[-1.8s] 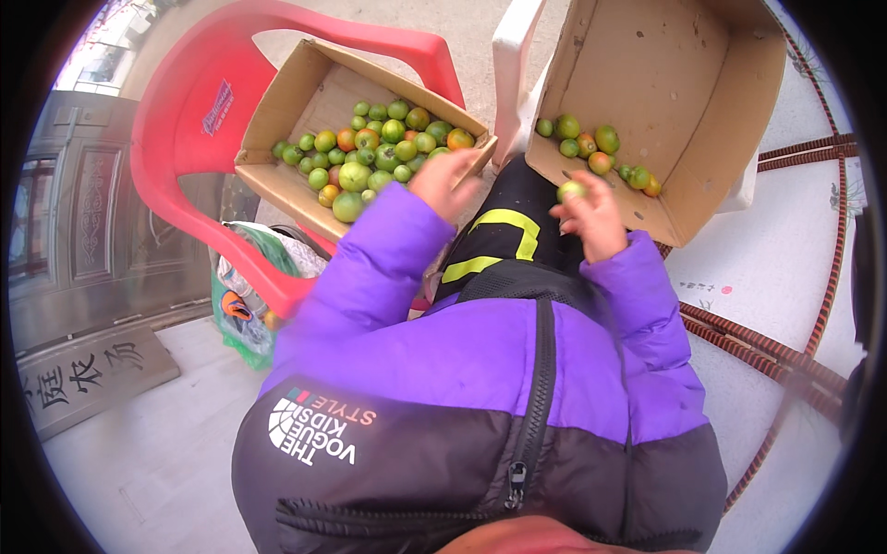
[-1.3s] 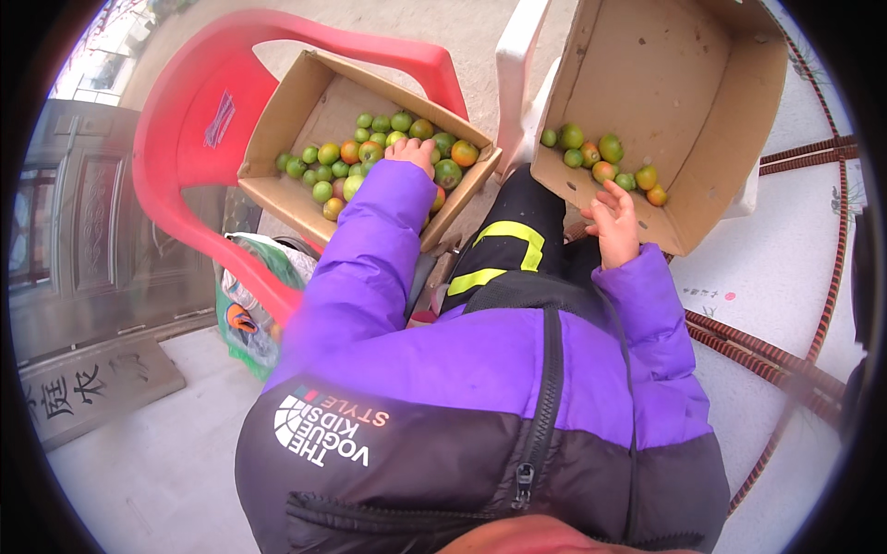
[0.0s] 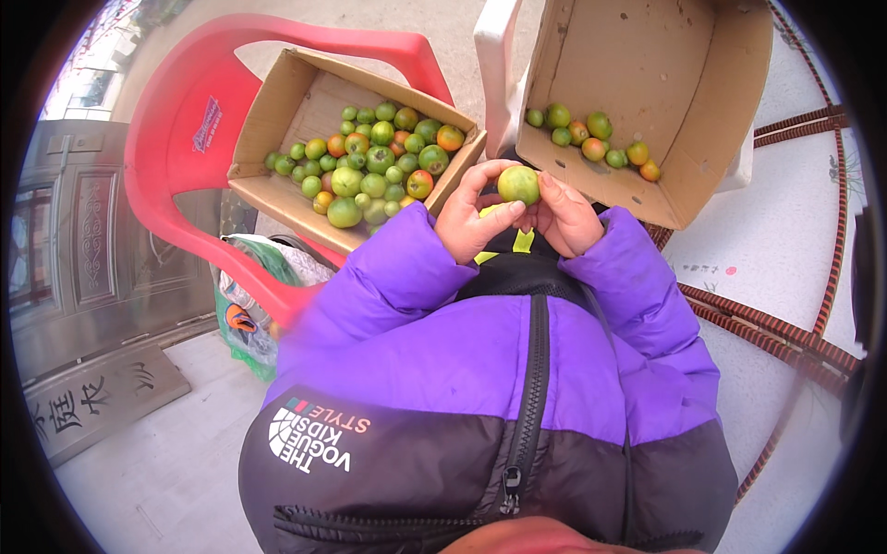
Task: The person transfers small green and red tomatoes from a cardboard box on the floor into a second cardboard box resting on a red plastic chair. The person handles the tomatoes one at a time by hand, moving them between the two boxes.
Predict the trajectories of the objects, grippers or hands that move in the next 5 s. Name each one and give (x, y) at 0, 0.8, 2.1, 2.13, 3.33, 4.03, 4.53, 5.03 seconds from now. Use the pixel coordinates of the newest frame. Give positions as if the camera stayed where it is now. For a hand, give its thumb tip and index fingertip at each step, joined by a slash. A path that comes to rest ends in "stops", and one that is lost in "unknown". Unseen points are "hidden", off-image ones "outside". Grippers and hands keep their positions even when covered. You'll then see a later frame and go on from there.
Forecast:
yellow-green tomato: (518, 186) (497, 194) (212, 309) (222, 313) (268, 342) stops
light green tomato: hidden hidden hidden hidden hidden (576, 179) (576, 110) (576, 110)
left hand: (515, 207)/(514, 169) (494, 194)/(495, 194) (221, 302)/(216, 309) (226, 310)/(221, 317) (378, 198)/(370, 175) (435, 181)/(429, 156) (415, 176)/(407, 163) (417, 175)/(403, 156)
right hand: (545, 173)/(509, 184) (520, 183)/(505, 191) (528, 180)/(521, 177) (530, 179)/(522, 177) (549, 188)/(540, 186) (561, 179)/(569, 155) (543, 193)/(546, 175) (529, 205)/(529, 186)

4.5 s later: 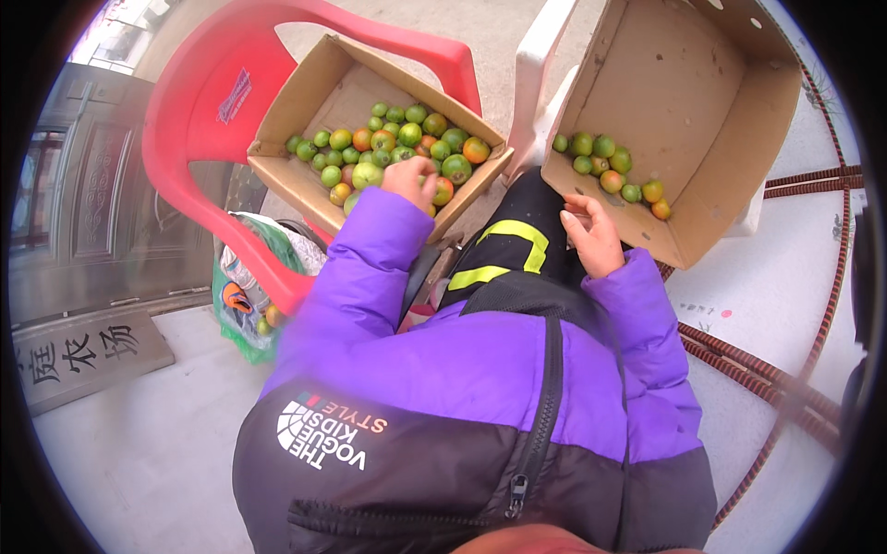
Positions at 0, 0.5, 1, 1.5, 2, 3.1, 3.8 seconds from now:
small pale green tomato: hidden (421, 175) (592, 194) (595, 178) hidden hidden hidden
small pale green tomato: hidden hidden hidden (433, 171) (595, 187) (583, 163) (583, 163)
left hand: (436, 182)/(431, 168) (440, 181)/(428, 160) (426, 190)/(421, 175) (423, 171)/(433, 174) (450, 181)/(448, 168) (464, 92)/(471, 100) (455, 180)/(449, 151)
right hand: (560, 217)/(565, 200) (546, 227)/(547, 209) (589, 205)/(598, 183) (556, 213)/(558, 191) (587, 208)/(605, 179) (574, 218)/(578, 199) (563, 222)/(566, 204)

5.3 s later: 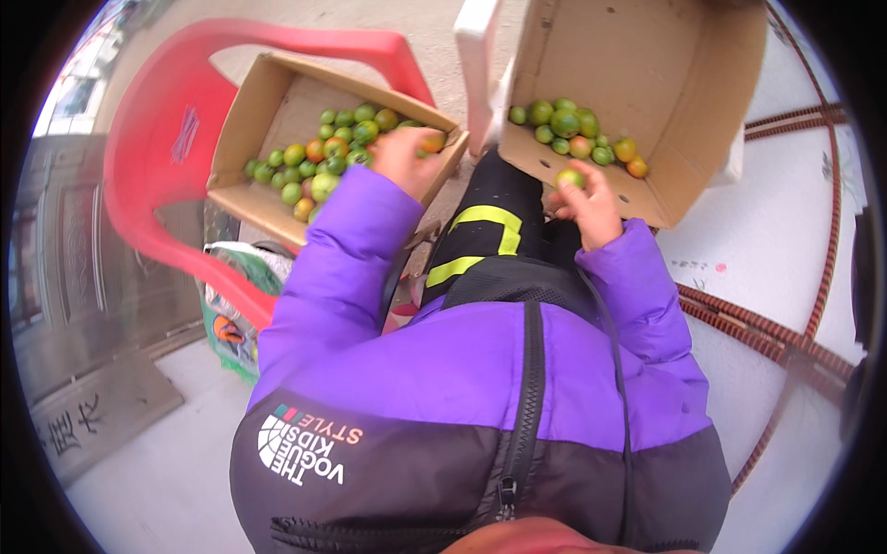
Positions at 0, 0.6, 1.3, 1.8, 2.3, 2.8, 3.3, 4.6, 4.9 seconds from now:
glossy green tomato: hidden (502, 197) (563, 122) stops
dark green tomato: hidden hidden (365, 153) (611, 133) stops
large green tomato: (335, 148) (335, 148) (335, 148) (335, 148) (346, 161) (510, 221) (599, 158) stops
orange-red tomato: hidden (405, 176) (405, 176) (405, 176) (405, 176) (405, 176) (406, 167) (640, 134) (640, 134)
red and green tomato: hidden (377, 146) (377, 146) (377, 146) (377, 146) (377, 146) (377, 146) (386, 144) (520, 203)
left hand: (436, 161)/(435, 137) (492, 218)/(494, 174) (368, 159)/(354, 140) (437, 184)/(435, 154) (370, 178)/(358, 149) (488, 225)/(492, 183) (411, 178)/(401, 156) (405, 162)/(390, 135) (507, 216)/(500, 175)
right hand: (563, 184)/(573, 166) (522, 211)/(518, 184) (567, 186)/(570, 171) (582, 178)/(590, 163) (591, 182)/(595, 168) (524, 215)/(513, 196) (591, 175)/(576, 172) (574, 177)/(565, 171) (520, 204)/(514, 184)

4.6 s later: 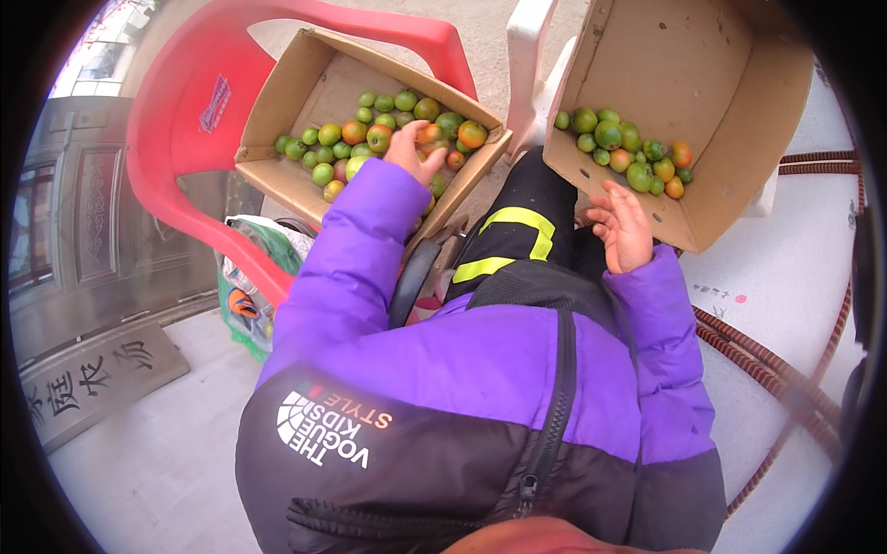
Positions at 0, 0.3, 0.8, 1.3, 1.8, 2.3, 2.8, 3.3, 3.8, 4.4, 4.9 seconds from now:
red and green tomato: (428, 134) (560, 212) (625, 107) stops
orange and green tomato: (471, 134) (471, 134) (473, 133) (563, 215) (614, 165) stops
olive green tomato: (427, 109) (427, 109) (427, 109) (427, 109) (424, 109) (491, 168) (625, 170) (628, 135) stops
small dark green tomato: hidden hidden hidden hidden hidden (423, 132) (425, 130) (428, 129) (556, 212) (644, 153) (644, 153)
red tomato with green patch: (380, 137) (380, 137) (380, 137) (380, 137) (380, 137) (380, 137) (380, 137) (380, 137) (380, 137) (387, 145) (570, 209)
left hand: (445, 154)/(431, 125) (545, 223)/(542, 180) (469, 150)/(464, 121) (539, 226)/(544, 192) (431, 136)/(422, 102) (486, 186)/(477, 150) (446, 150)/(448, 129) (430, 147)/(422, 122) (540, 224)/(547, 197) (397, 163)/(384, 134) (528, 212)/(532, 177)
right hand: (614, 192)/(604, 183) (560, 212)/(554, 191) (620, 194)/(621, 183) (564, 210)/(558, 191) (624, 196)/(630, 185) (580, 204)/(576, 191) (631, 189)/(620, 180) (624, 195)/(614, 187) (562, 215)/(552, 199) (609, 195)/(608, 187) (570, 208)/(570, 191)

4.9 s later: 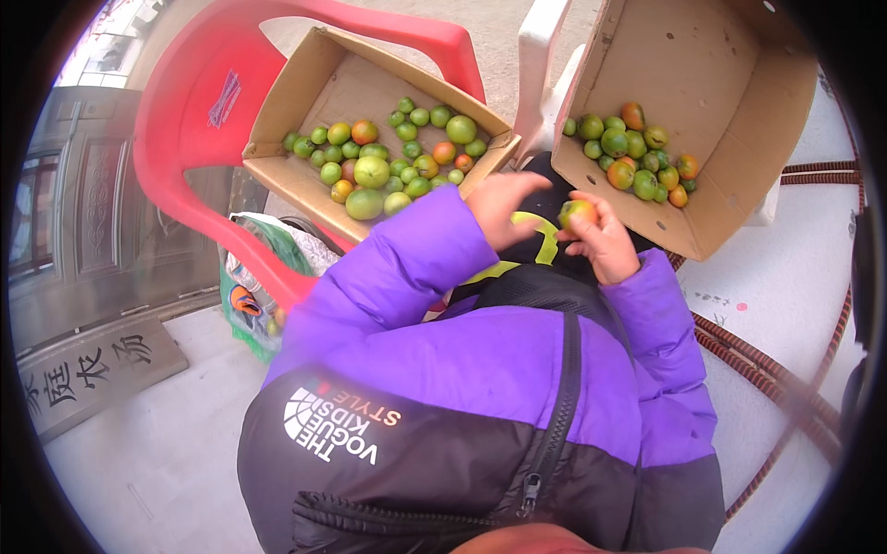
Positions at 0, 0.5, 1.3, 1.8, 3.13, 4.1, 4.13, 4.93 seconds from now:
red tomato with green patch: (578, 215) (644, 158) stops
large round green tomato: (460, 129) (462, 131) (495, 161) (643, 173) (642, 193) stops
small green tomato: hidden hidden hidden hidden hidden (698, 141) (704, 161) (704, 161)
handful of small green tomatoes: (406, 118) (406, 118) (406, 118) (406, 118) (411, 122) (414, 119) (415, 119) (546, 211)
left hand: (536, 217)/(540, 182) (461, 147)/(458, 119) (500, 180)/(493, 142) (473, 149)/(467, 125) (470, 137)/(449, 116) (437, 128)/(416, 110) (440, 130)/(419, 111) (538, 228)/(545, 195)
right hand: (577, 214)/(577, 197) (611, 204)/(614, 192) (585, 212)/(584, 195) (655, 198)/(644, 188) (638, 206)/(626, 199) (631, 208)/(637, 194) (630, 208)/(636, 194) (562, 218)/(554, 202)

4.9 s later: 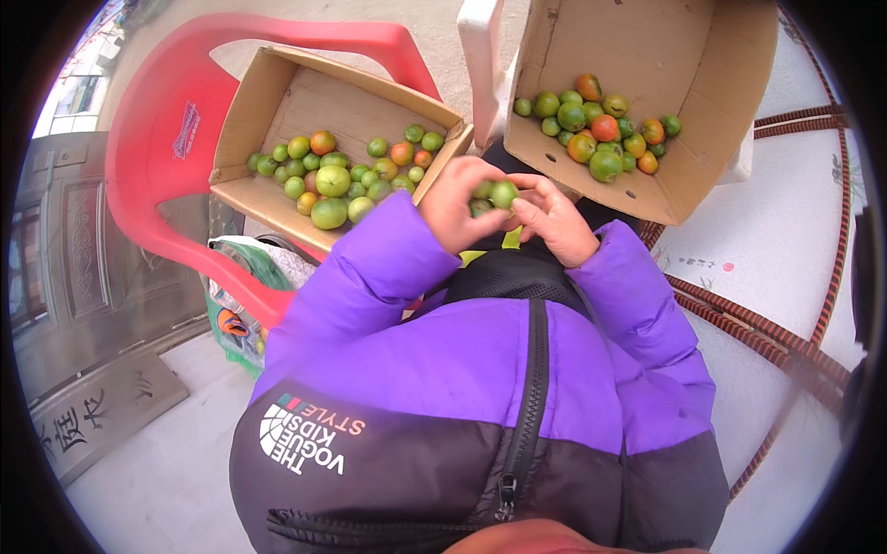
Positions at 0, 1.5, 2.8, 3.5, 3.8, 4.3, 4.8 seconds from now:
handful of small green tomatoes: (493, 195) (545, 200) hidden hidden hidden hidden hidden
orange tomato with green tinge: (402, 154) (402, 154) (536, 201) (596, 101) stops
small green tomato: (378, 147) (378, 147) (378, 147) (401, 150) (475, 191) hidden hidden
left hand: (498, 213)/(499, 179) (528, 213)/(532, 175) (512, 221)/(513, 183) (408, 164)/(395, 141) (489, 202)/(491, 170) (421, 154)/(421, 143) (423, 166)/(424, 150)
right hand: (521, 199)/(513, 185) (545, 188)/(538, 174) (527, 207)/(528, 180) (570, 174)/(570, 161) (525, 196)/(521, 181) (583, 161)/(586, 150) (564, 176)/(565, 163)

